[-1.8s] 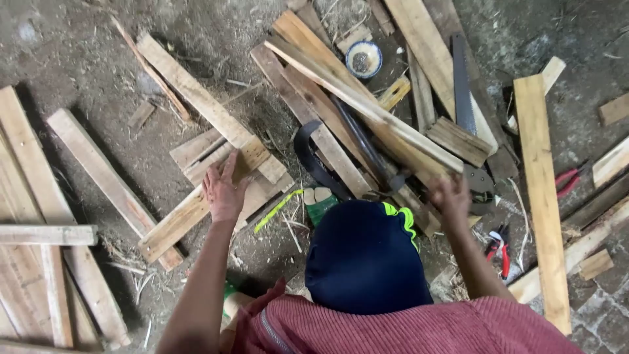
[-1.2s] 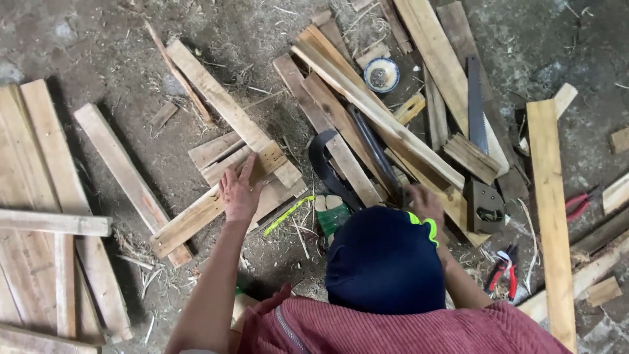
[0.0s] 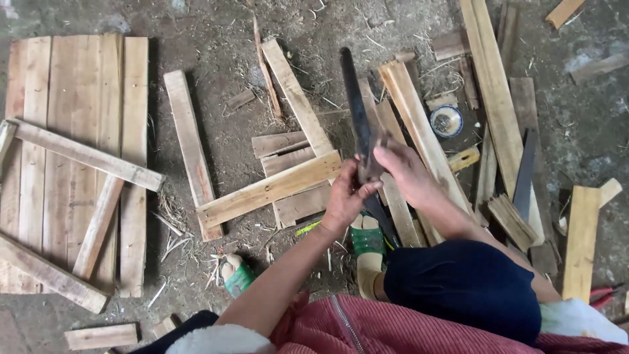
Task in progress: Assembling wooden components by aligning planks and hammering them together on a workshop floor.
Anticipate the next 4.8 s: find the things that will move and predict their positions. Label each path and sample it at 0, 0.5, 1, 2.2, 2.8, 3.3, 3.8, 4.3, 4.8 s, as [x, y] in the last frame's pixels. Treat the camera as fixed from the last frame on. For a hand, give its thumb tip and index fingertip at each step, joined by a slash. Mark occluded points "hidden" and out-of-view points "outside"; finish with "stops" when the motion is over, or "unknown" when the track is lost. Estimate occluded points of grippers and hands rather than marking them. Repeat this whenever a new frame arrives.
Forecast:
claw hammer: [360, 123] [369, 145] [386, 180] [389, 185] [399, 177] [400, 182] [400, 181] [393, 186] [375, 182]
left hand: [380, 184]/[364, 172] [340, 164]/[348, 179] [321, 192]/[313, 157] [325, 183]/[317, 158] stops
right hand: [372, 153]/[365, 159] [381, 154]/[381, 124] [400, 196]/[394, 178] [386, 205]/[391, 182] [380, 196]/[396, 173] [395, 197]/[396, 179] [395, 191]/[394, 180] [394, 189]/[379, 183] [369, 197]/[371, 160]

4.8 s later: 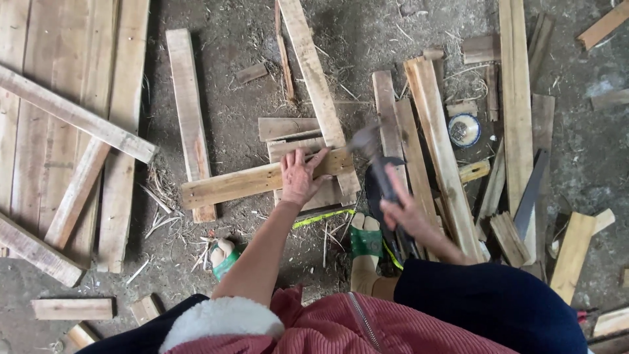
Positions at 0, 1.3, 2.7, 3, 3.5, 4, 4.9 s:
claw hammer: [385, 185] [404, 174] [300, 167] [319, 163] [417, 138] [474, 152] [540, 192]
left hand: [327, 179]/[325, 150] [329, 179]/[326, 152] [328, 180]/[319, 160] [330, 181]/[323, 160] [328, 178]/[326, 149] [331, 178]/[326, 146] [432, 181]/[436, 179]
right hand: [382, 203]/[388, 164] [402, 178]/[384, 174] [296, 176]/[291, 168] [288, 180]/[287, 165] [411, 118]/[419, 131] [492, 127]/[498, 147] [563, 174]/[569, 194]

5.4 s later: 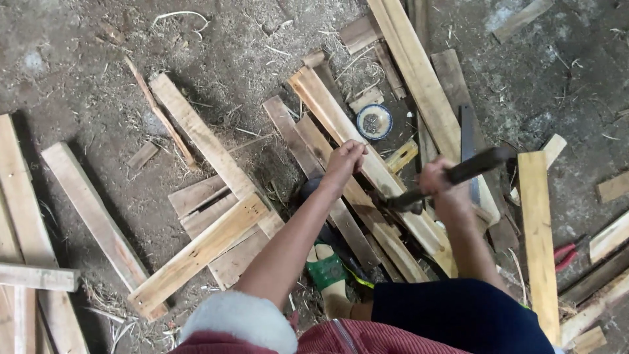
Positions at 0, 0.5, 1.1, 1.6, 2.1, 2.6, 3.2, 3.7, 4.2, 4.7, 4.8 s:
claw hammer: [444, 178] [439, 172] [269, 222] [223, 237] [226, 227] [248, 213] [349, 215] [339, 226] stops
short yellowish plank with nails: [200, 253] [200, 253] [198, 257] [194, 261] [193, 262] [199, 258] [198, 259] [200, 258] [200, 262] [207, 271] [207, 270]
long pale plank: [216, 155] [216, 155] [216, 155] [216, 155] [216, 155] [216, 155] [216, 155] [216, 155] [220, 162] [205, 165] [205, 165]
left hand: [363, 146]/[367, 151] [337, 149]/[339, 142] [258, 234]/[244, 203] [264, 231]/[249, 208] [263, 233]/[248, 221] [263, 232]/[247, 206] [262, 233]/[247, 205] [262, 235]/[245, 205] [254, 234]/[234, 205] [265, 243]/[247, 213] [266, 243]/[248, 212]
right hand: [427, 167]/[435, 186] [424, 157]/[431, 173] [239, 230]/[260, 236] [216, 250]/[223, 246] [217, 234]/[219, 236] [224, 217]/[238, 226] [336, 239]/[338, 237] [285, 245]/[290, 219] [289, 220]/[290, 215] [278, 220]/[276, 210] [275, 217]/[267, 207]

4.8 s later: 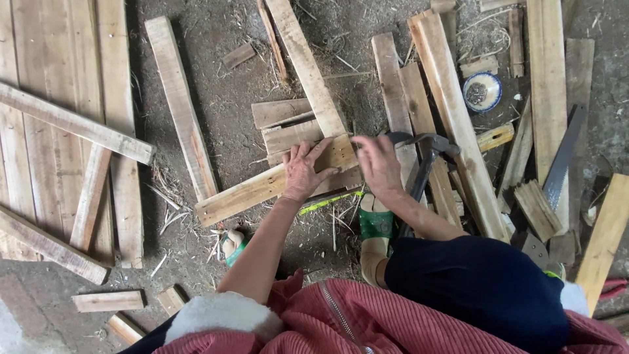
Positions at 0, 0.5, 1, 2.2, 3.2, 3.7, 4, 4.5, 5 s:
claw hammer: [422, 177] [422, 177] [422, 177] [422, 177] [422, 177] [428, 183] [432, 177] [390, 168] [390, 167]
short yellowish plank with nails: [275, 181] [273, 182] [274, 180] [268, 165] stops
long pale plank: [309, 75] [309, 75] [309, 69] [320, 57] [314, 56] stops
left hand: [337, 174]/[331, 138] [336, 174]/[330, 141] [336, 173]/[331, 139] [331, 163]/[329, 128] [332, 161]/[330, 129] [329, 161]/[328, 130] [336, 162]/[329, 128] stops
right hand: [360, 149]/[354, 138] [351, 141]/[351, 134] [329, 105]/[333, 105] [330, 87]/[332, 88] [417, 176]/[419, 178] [418, 198]/[421, 195] [424, 204]/[424, 199] [388, 194]/[392, 190] [382, 184]/[390, 181]

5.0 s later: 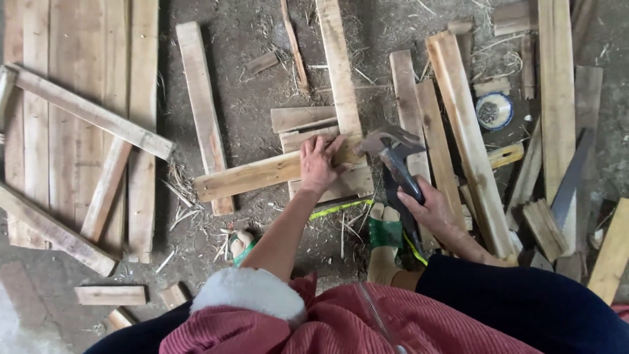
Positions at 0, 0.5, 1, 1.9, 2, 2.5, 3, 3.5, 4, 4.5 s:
claw hammer: [403, 177] [397, 173] [385, 177] [394, 169] [402, 169] [403, 166] [461, 203] [472, 217] stops
left hand: [348, 169]/[341, 141] [348, 169]/[343, 140] [346, 168]/[342, 140] [347, 169]/[343, 139] [349, 169]/[342, 142] [349, 170]/[343, 140] [350, 168]/[345, 135] [230, 138]/[242, 146] [193, 194]/[209, 189] [232, 195]/[211, 199]
right hand: [394, 193]/[402, 190] [393, 192]/[403, 187] [387, 198]/[397, 179] [397, 185]/[406, 171] [401, 187]/[411, 174] [400, 185]/[411, 172] [453, 219]/[457, 235] [431, 196]/[435, 193] [361, 138]/[368, 141] [358, 134]/[360, 138]

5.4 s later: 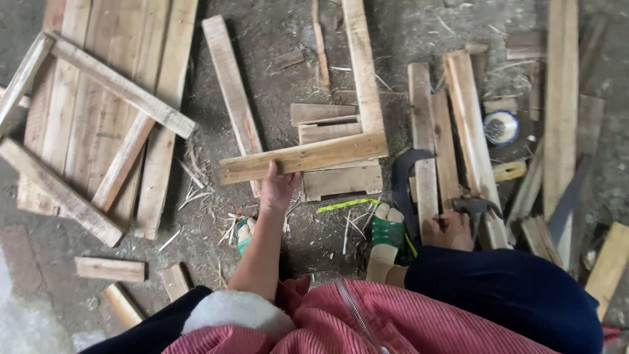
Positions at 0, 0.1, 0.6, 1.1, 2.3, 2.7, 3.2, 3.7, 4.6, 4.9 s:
claw hammer: [473, 224] [473, 224] [467, 223] [471, 224] [326, 164] [327, 163] [331, 168] [348, 169] [339, 182] [342, 177]
left hand: [269, 159]/[282, 160] [264, 158]/[279, 160] [262, 150]/[279, 155] [261, 156]/[275, 157] [261, 155]/[259, 156] [263, 157]/[259, 158] [263, 157]/[262, 160] stops
right hand: [430, 222]/[444, 219] [421, 226]/[439, 219] [453, 247]/[465, 245] [459, 243]/[466, 242] [328, 176]/[326, 156] [328, 177]/[327, 157] [328, 182]/[328, 165] [342, 168]/[338, 172] [333, 179]/[331, 185] [334, 175]/[332, 180]

